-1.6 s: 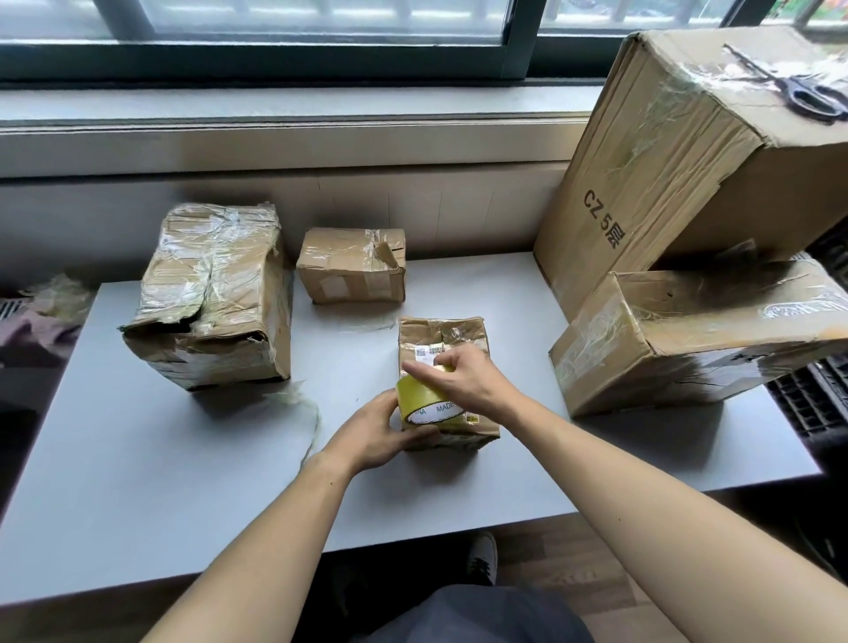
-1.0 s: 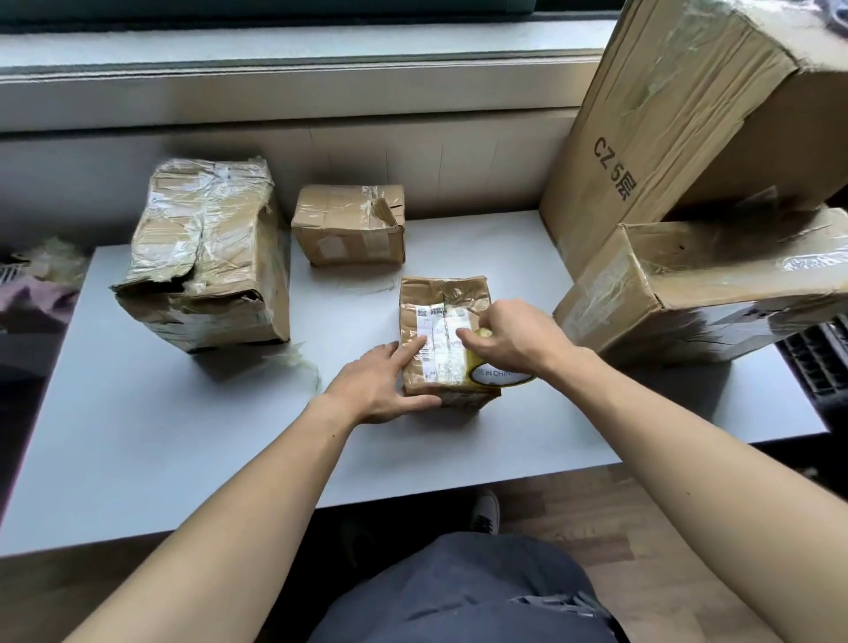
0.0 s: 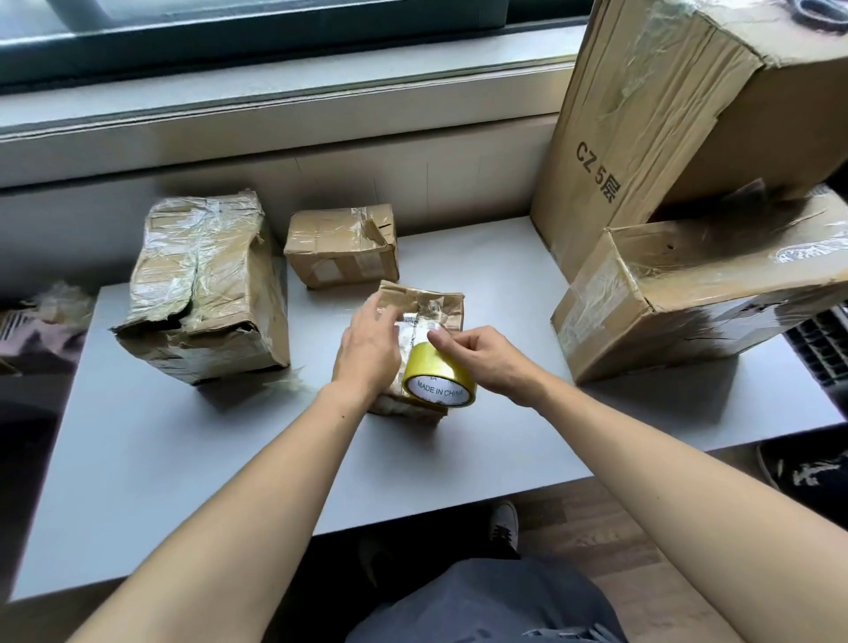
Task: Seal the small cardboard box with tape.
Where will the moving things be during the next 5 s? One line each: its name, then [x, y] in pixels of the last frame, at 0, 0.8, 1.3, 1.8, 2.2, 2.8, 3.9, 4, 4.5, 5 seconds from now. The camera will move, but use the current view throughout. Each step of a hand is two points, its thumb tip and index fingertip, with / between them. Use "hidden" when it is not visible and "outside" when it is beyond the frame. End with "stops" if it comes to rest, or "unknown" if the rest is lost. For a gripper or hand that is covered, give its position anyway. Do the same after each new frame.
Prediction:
small cardboard box with white label: [416, 347] [418, 350] [411, 347] [409, 346] [421, 325] [395, 341] [394, 342] [395, 341] [401, 344] [405, 343]
yellowish tape roll: [439, 375] [488, 398] [476, 409] [480, 405] [484, 369] [406, 372] [431, 362] [430, 362] [476, 369] [473, 377]
left hand: [392, 330]/[399, 319] [413, 336]/[402, 308] [439, 360]/[424, 348] [450, 352]/[433, 346] [433, 327]/[424, 335] [380, 345]/[372, 372] [391, 356]/[371, 368] [391, 355]/[373, 368] [393, 356]/[372, 370] [410, 360]/[379, 359]
right hand: [423, 331]/[448, 375] [460, 359]/[508, 385] [474, 364]/[487, 393] [483, 370]/[505, 393] [466, 339]/[509, 360] [379, 329]/[418, 367] [414, 306]/[458, 337] [426, 306]/[469, 340] [476, 317]/[504, 350] [478, 323]/[508, 359]

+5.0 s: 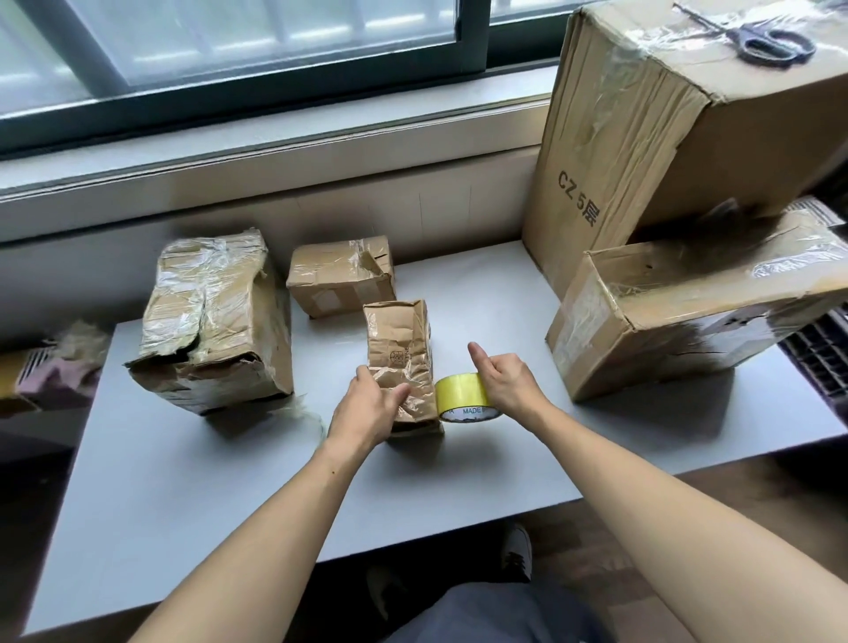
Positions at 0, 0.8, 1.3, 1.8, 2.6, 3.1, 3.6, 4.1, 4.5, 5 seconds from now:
yellowish tape roll: [466, 398] [459, 396] [459, 392] [432, 384] [465, 386] [450, 379] [446, 369] [439, 371] [431, 372] [431, 372]
black-handled scissors: [749, 38] [749, 38] [749, 38] [749, 38] [749, 38] [749, 38] [749, 38] [749, 38] [749, 38] [717, 33]
left hand: [406, 384]/[377, 384] [410, 370]/[406, 368] [379, 378]/[377, 398] [383, 382]/[379, 402] [410, 407]/[401, 388] [396, 419]/[417, 391] [421, 404]/[428, 383] [424, 332]/[425, 338] [502, 205]/[509, 206] [603, 83]/[608, 80]
right hand: [470, 345]/[499, 379] [451, 347]/[490, 378] [419, 374]/[431, 367] [408, 347]/[444, 370] [434, 342]/[472, 367] [455, 333]/[479, 372] [448, 324]/[451, 344] [491, 263]/[486, 278] [584, 154]/[576, 169] [731, 30]/[740, 22]

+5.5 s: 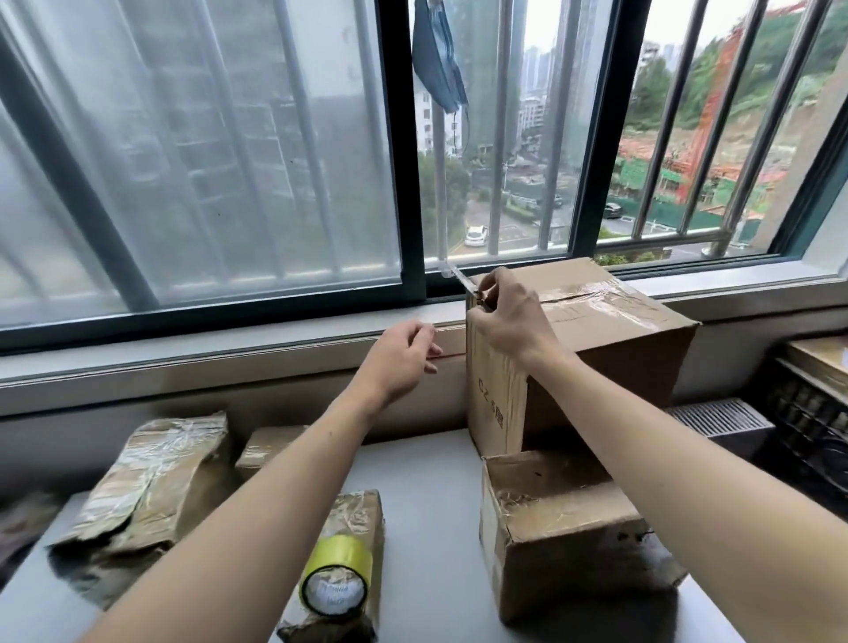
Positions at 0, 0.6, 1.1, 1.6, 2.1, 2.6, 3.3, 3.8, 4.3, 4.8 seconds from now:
small cardboard box with white label: [338, 570] [338, 570] [338, 570] [338, 570] [339, 571] [332, 605] outside outside [305, 629] [305, 629]
yellowish tape roll: [337, 575] [337, 575] [337, 575] [337, 575] [335, 549] [316, 515] [314, 558] [317, 533] [303, 531] [305, 521]
black-handled scissors: [478, 293] [319, 410] [293, 451] [359, 474] [383, 535] [358, 521] [351, 572] [372, 579] [387, 576] [388, 549]
left hand: [429, 326]/[436, 339] [320, 399]/[319, 425] [295, 441]/[279, 463] [344, 473]/[343, 506] [336, 550]/[346, 519] [315, 481]/[303, 495] [319, 513]/[295, 550] [325, 500]/[303, 508] [312, 510]/[301, 494] [324, 504]/[301, 483]
right hand: [474, 309]/[482, 295] [332, 434]/[335, 411] [292, 483]/[297, 461] [341, 499]/[361, 489] [365, 557]/[385, 549] [317, 559]/[361, 515] [337, 597]/[344, 573] [344, 603]/[364, 583] [376, 618]/[401, 574] [396, 584]/[398, 536]

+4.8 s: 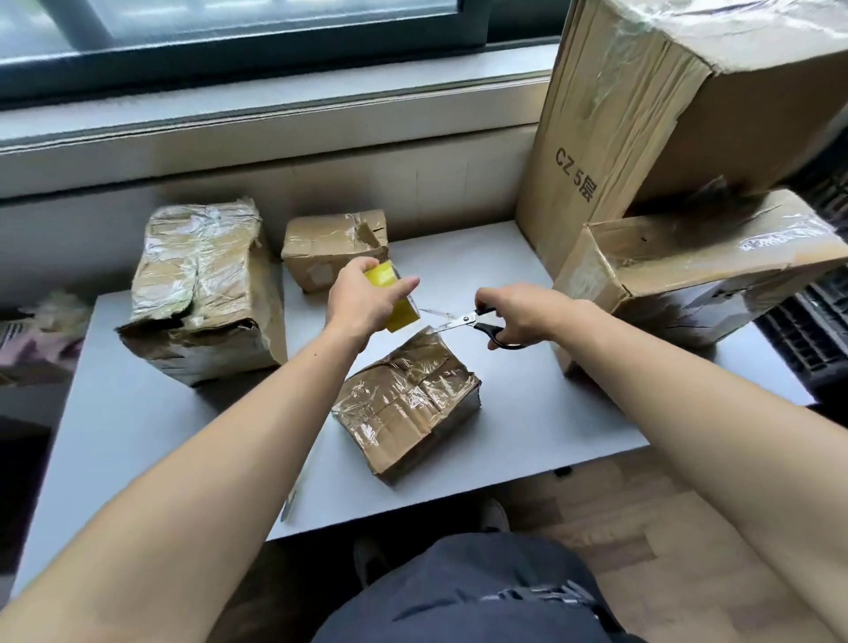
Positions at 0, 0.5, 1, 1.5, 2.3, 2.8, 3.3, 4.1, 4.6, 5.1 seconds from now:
yellowish tape roll: [392, 296] [402, 284] [393, 282] [391, 282] [375, 274] [346, 264] [352, 295] [346, 330] [344, 380] [344, 380]
black-handled scissors: [473, 321] [447, 310] [433, 309] [433, 311] [425, 312] [428, 295] [429, 282] [422, 263] [409, 257] [410, 225]
left hand: [416, 276]/[378, 261] [424, 270]/[375, 253] [409, 265]/[364, 258] [403, 268]/[361, 260] [382, 261]/[345, 253] [354, 252]/[311, 256] [366, 300]/[329, 294] [355, 351]/[347, 316] [367, 234]/[373, 243] [363, 217]/[372, 229]
right hand: [487, 346]/[481, 310] [463, 324]/[449, 293] [451, 317]/[442, 296] [446, 328]/[446, 298] [439, 329]/[449, 307] [443, 297]/[436, 275] [444, 295]/[446, 269] [424, 286]/[440, 265] [413, 284]/[426, 260] [438, 264]/[436, 212]

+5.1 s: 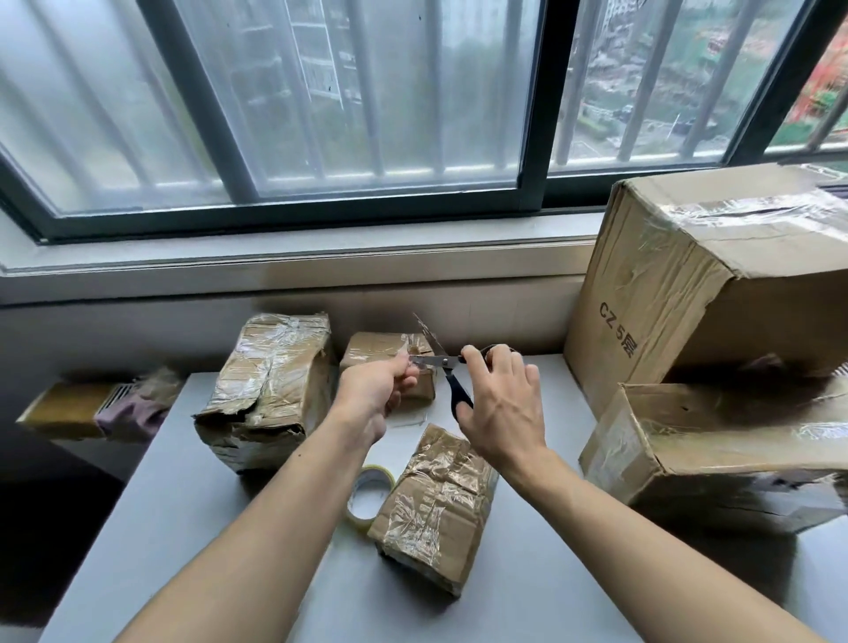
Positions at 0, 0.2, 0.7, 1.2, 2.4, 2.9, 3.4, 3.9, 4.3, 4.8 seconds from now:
black-handled scissors: [448, 365] [447, 362] [441, 384] [440, 372] [415, 383] [453, 381] [422, 380] [421, 380] [416, 377] [447, 384]
left hand: [408, 354]/[413, 367] [403, 347]/[408, 361] [422, 356]/[417, 372] [371, 324]/[369, 315] [409, 328]/[402, 363] [359, 317]/[348, 332] [398, 329]/[398, 322] [393, 350]/[386, 356] [390, 340]/[377, 347] [361, 330]/[351, 361]
right hand: [469, 403]/[473, 357] [458, 396]/[465, 356] [464, 415]/[458, 382] [449, 402]/[454, 360] [404, 404]/[397, 382] [438, 414]/[450, 381] [427, 407]/[436, 361] [426, 410]/[431, 361] [421, 405]/[427, 360] [456, 407]/[445, 402]

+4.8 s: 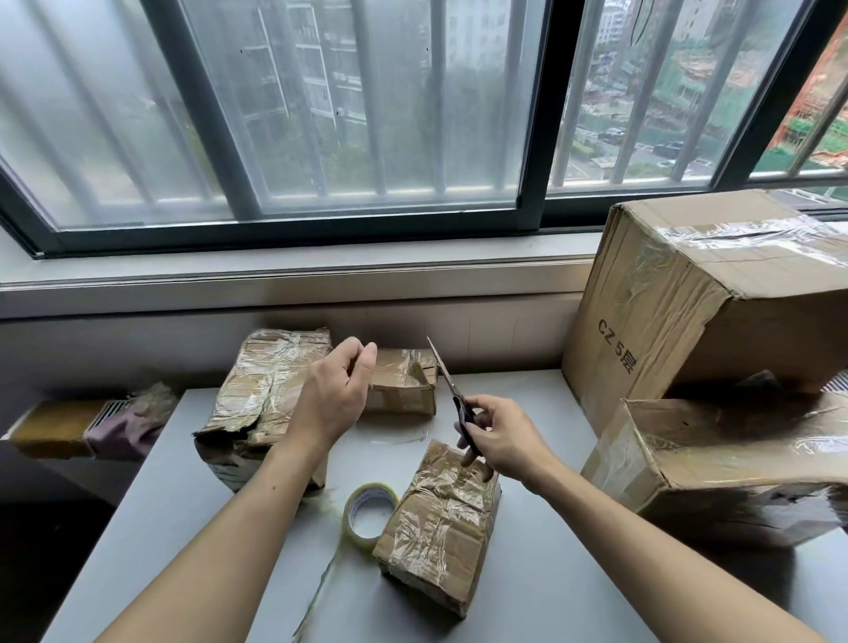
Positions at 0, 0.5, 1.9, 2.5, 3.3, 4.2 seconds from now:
black-handled scissors: [458, 400] [511, 425] [530, 506] stops
left hand: [371, 347]/[360, 378] [433, 399]/[435, 413] [488, 440]/[496, 442] [438, 437]/[427, 442] [369, 494]/[377, 490] [283, 502]/[284, 495]
right hand: [463, 423]/[452, 418] [523, 451]/[510, 449] [485, 422]/[478, 427] [433, 423]/[433, 431] [369, 501]/[347, 496] [274, 493]/[280, 496]

